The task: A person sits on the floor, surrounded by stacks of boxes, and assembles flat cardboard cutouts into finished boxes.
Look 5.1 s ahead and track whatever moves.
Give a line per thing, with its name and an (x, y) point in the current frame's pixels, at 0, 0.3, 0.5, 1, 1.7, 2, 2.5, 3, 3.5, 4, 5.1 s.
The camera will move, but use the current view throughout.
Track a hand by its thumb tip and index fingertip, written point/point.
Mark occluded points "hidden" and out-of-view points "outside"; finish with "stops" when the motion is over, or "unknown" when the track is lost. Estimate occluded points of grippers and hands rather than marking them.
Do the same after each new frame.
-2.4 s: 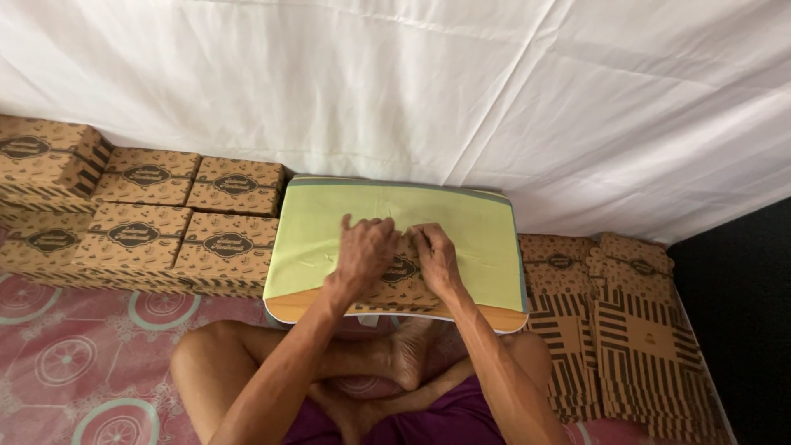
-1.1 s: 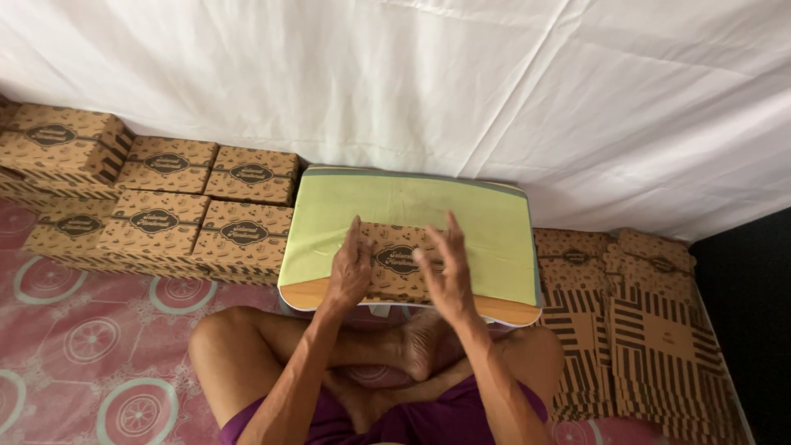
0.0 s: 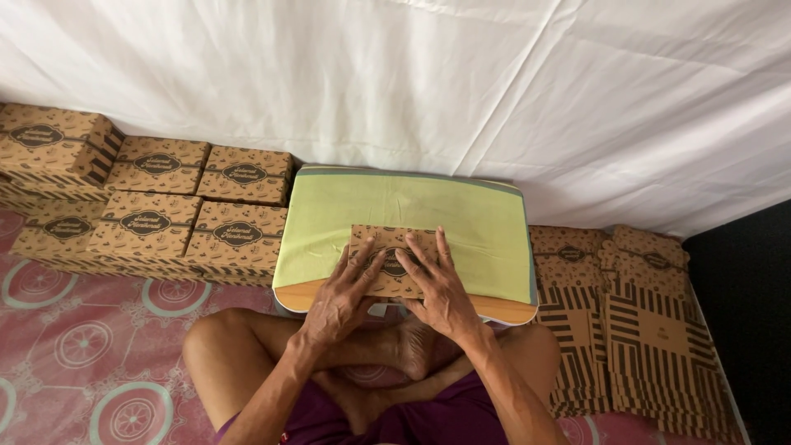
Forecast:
left hand: (379, 298)/(393, 252) (377, 301)/(391, 259) (380, 305)/(393, 260) (372, 291)/(398, 264) (387, 292)/(393, 270) (361, 290)/(378, 271) (393, 294)/(396, 265) (368, 289)/(378, 269) (391, 246)/(368, 209) (367, 242)/(366, 209) (365, 246)/(362, 204)
right hand: (398, 297)/(394, 253) (397, 304)/(394, 250) (399, 306)/(394, 250) (401, 300)/(387, 268) (408, 292)/(396, 274) (432, 294)/(414, 279) (409, 293)/(405, 268) (433, 295)/(417, 276) (397, 252)/(407, 221) (398, 251)/(402, 219) (418, 253)/(414, 222)

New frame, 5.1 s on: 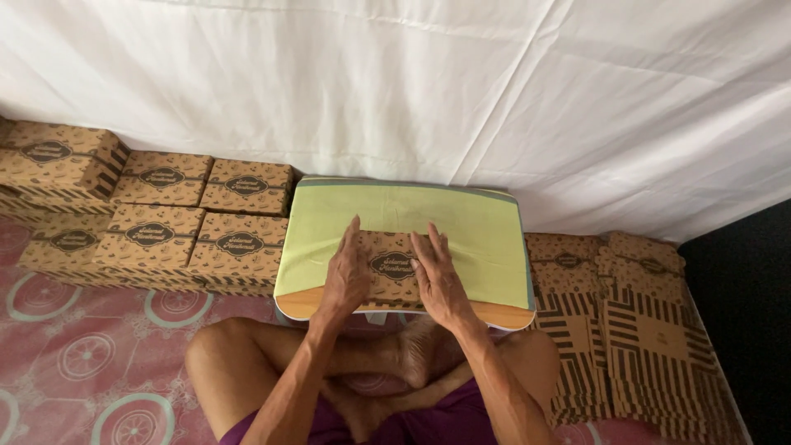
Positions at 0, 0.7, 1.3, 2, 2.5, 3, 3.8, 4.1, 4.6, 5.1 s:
left hand: (364, 257)/(361, 216) (350, 268)/(352, 252) (351, 285)/(344, 301) (359, 224)/(351, 244) (355, 255)/(347, 271) (354, 278)/(344, 298) (360, 256)/(351, 272) (351, 278)/(340, 286) (347, 286)/(337, 260) (353, 308)/(345, 288)
right hand: (416, 263)/(411, 233) (405, 267)/(413, 234) (406, 268)/(413, 234) (410, 264)/(416, 231) (408, 263)/(415, 230) (409, 264)/(415, 231) (416, 265)/(418, 234) (424, 267)/(427, 241) (402, 308)/(420, 274) (410, 316)/(421, 281)

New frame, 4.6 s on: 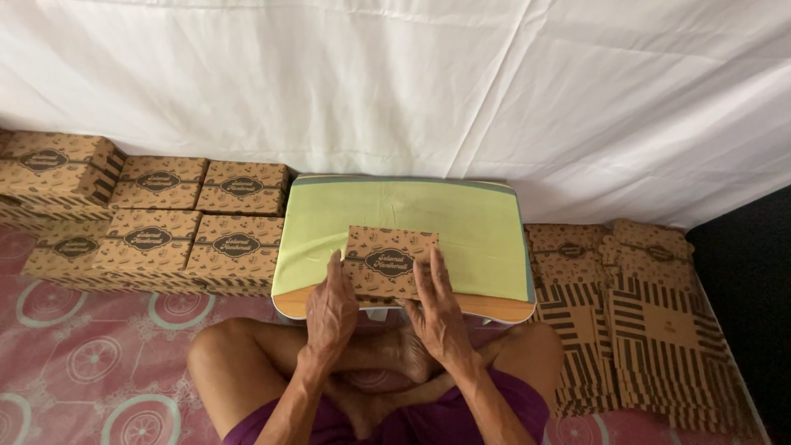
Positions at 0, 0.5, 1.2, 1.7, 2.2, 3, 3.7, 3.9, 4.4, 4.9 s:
patterned brown cardboard box: (389, 263) (377, 266) (218, 285) (107, 272) (55, 266) (70, 241) (128, 222) stops
left hand: (346, 277)/(336, 253) (352, 299)/(344, 280) (225, 309)/(228, 298) unknown
right hand: (401, 298)/(417, 262) (410, 305)/(419, 270) (307, 359)/(305, 321) (403, 320)/(397, 290) (407, 328)/(406, 295) (406, 326)/(408, 294) (494, 328)/(503, 306) (568, 338)/(578, 323) (624, 384)/(661, 376) (624, 379)/(656, 371)

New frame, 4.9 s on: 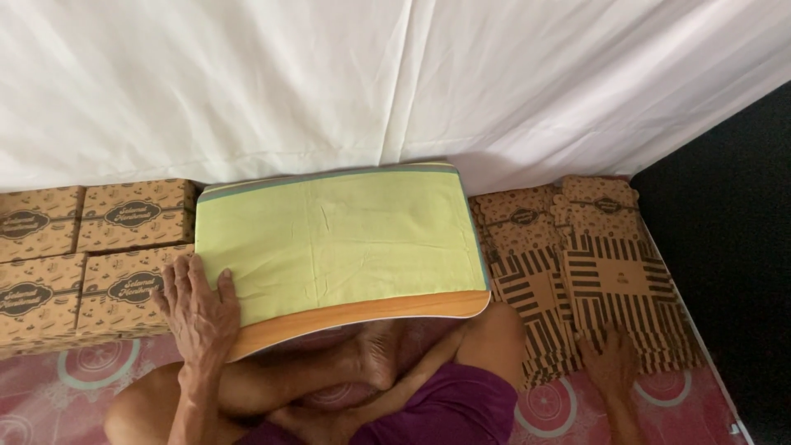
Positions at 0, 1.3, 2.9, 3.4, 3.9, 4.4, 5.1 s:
flat cardboard box cutout: (618, 260) (616, 263) (739, 250) (675, 246) (614, 241) (471, 202) (335, 215)
left hand: (225, 274)/(195, 258) (218, 279)/(189, 263) (231, 268)/(201, 254) (234, 268)/(205, 253) (358, 282)/(340, 235) (456, 238)/(452, 230) (219, 245)/(241, 214)
right hand: (580, 337)/(609, 323) (617, 312)/(614, 334) outside unknown

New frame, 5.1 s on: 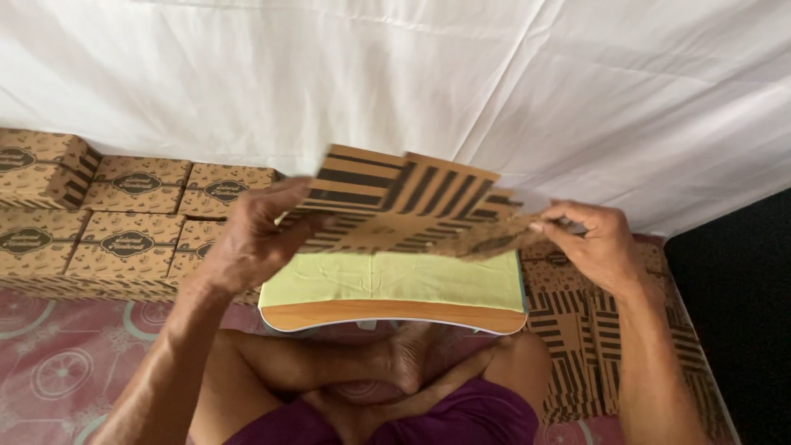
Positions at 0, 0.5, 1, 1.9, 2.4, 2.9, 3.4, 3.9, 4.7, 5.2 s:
flat cardboard box cutout: (408, 216) (396, 249) (399, 253) (405, 247) (405, 239) stops
left hand: (323, 219)/(346, 197) (289, 301)/(296, 276) (324, 312)/(322, 301) (345, 267)/(340, 257) (359, 267)/(342, 243) (400, 280)/(374, 240) (390, 276)/(366, 241) (361, 272)/(340, 241) (324, 271)/(316, 245) (393, 285)/(391, 252)
right hand: (538, 231)/(533, 220) (464, 300)/(458, 304) (460, 304)/(457, 307) (426, 324)/(426, 294) (427, 285)/(426, 278) (397, 316)/(399, 266) (399, 310)/(389, 270) (402, 307)/(390, 273) stops

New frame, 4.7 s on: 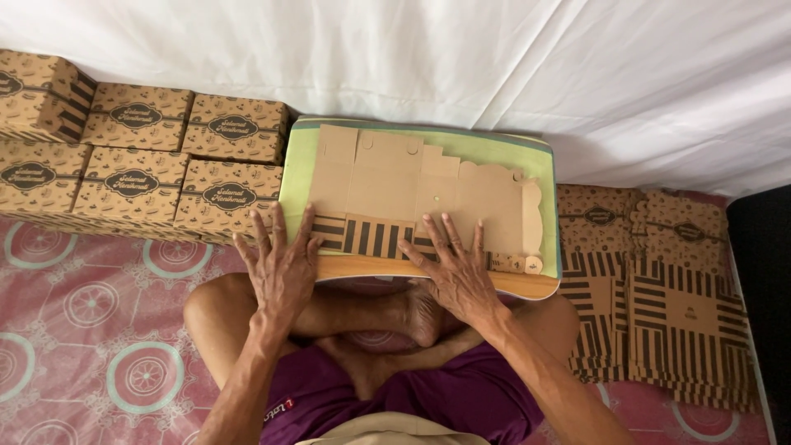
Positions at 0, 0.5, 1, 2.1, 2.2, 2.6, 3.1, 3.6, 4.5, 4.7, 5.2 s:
left hand: (321, 238)/(313, 207) (400, 255)/(398, 218) (365, 247)/(352, 213) (406, 275)/(411, 236) (414, 285)/(411, 239) (400, 289)/(417, 257) (399, 289)/(416, 259) (368, 280)/(415, 257) (374, 282)/(416, 255) stops
right hand: (409, 280)/(398, 243) (411, 278)/(399, 241) (422, 277)/(399, 244) (427, 295)/(412, 259) (436, 295)/(417, 262) (466, 305)/(442, 270) (499, 316)/(479, 278) (520, 328)/(513, 283) (444, 310)/(493, 266) (422, 308)/(470, 265) (433, 315)/(443, 270)

